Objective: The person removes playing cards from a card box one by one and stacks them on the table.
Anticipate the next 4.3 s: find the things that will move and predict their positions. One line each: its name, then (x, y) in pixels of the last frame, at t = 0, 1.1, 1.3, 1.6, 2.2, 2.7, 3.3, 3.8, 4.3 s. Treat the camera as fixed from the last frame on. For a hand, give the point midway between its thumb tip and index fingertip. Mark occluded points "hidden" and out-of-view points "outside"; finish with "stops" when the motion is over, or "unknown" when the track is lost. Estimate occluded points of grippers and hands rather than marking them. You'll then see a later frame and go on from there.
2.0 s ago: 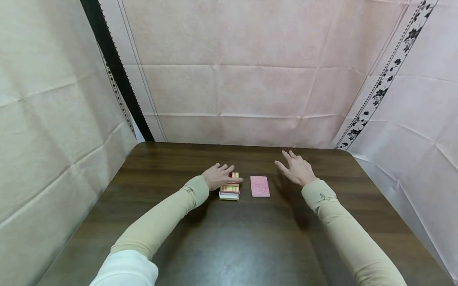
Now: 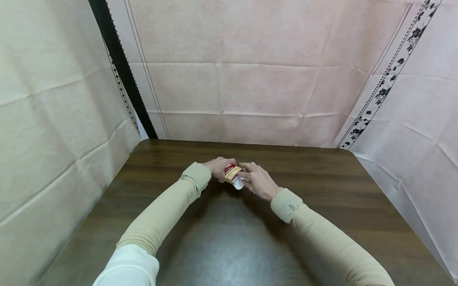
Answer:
pink-backed playing card: hidden (238, 180) (240, 180) (254, 173) (257, 180) (256, 180) (260, 181) stops
right hand: (237, 178) (235, 184) (241, 183) (255, 177) (257, 182) (255, 182) (242, 177) (233, 184) (234, 182)

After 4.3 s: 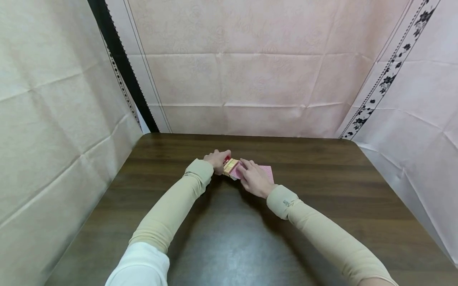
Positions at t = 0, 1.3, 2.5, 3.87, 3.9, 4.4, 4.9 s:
pink-backed playing card: (236, 171) (261, 169) hidden (269, 169) (269, 169) hidden hidden
pink-backed playing card: hidden hidden hidden (240, 169) (241, 169) (244, 169) (257, 163)
right hand: (237, 174) (262, 170) (247, 167) (238, 173) (237, 173) (242, 171) (257, 166)

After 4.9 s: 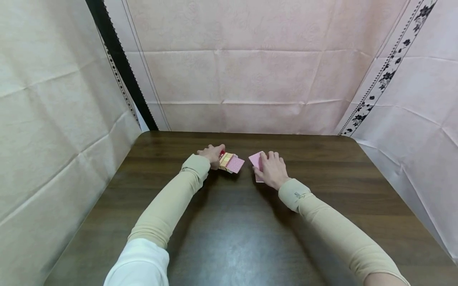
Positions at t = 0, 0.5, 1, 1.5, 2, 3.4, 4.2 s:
pink-backed playing card: (256, 160) (261, 166) (257, 167) (267, 167) (267, 167) hidden hidden
pink-backed playing card: (235, 164) (233, 164) (233, 164) (233, 165) (233, 166) (259, 166) (257, 167)
right hand: (256, 163) (260, 165) (256, 167) (232, 170) (231, 168) (259, 167) (256, 169)

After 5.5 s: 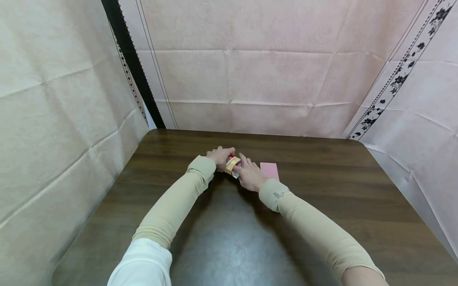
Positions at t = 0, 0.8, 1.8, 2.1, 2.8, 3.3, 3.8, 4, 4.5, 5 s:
pink-backed playing card: hidden hidden (239, 168) (239, 167) (264, 165) (264, 168) (266, 169) (267, 169) stops
right hand: (235, 173) (237, 171) (236, 171) (240, 172) (264, 167) (264, 170) (260, 163) (247, 164) (234, 171) (230, 170)

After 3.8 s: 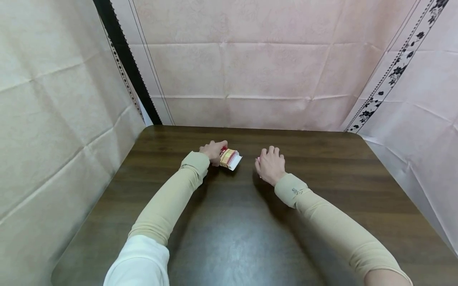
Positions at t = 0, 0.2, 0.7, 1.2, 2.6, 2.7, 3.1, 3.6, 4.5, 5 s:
pink-backed playing card: hidden hidden hidden (232, 161) (253, 154) (257, 154) (263, 157) (262, 162) (266, 163) (268, 163)
right hand: (258, 158) (245, 159) (232, 166) (228, 165) (253, 159) (257, 159) (262, 161) (262, 164) (254, 159) (235, 164)

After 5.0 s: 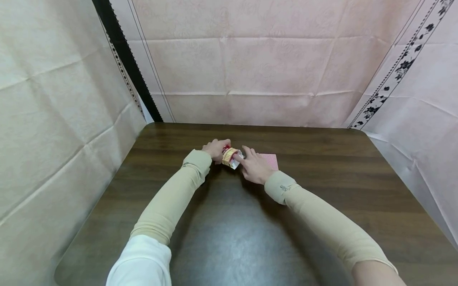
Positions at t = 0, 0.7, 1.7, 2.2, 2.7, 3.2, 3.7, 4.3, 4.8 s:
pink-backed playing card: hidden hidden (238, 159) (254, 153) (267, 154) (263, 158) (263, 159) (271, 162) (271, 162)
right hand: (236, 162) (233, 165) (240, 162) (254, 155) (266, 158) (264, 161) (263, 162) (237, 159) (234, 164)

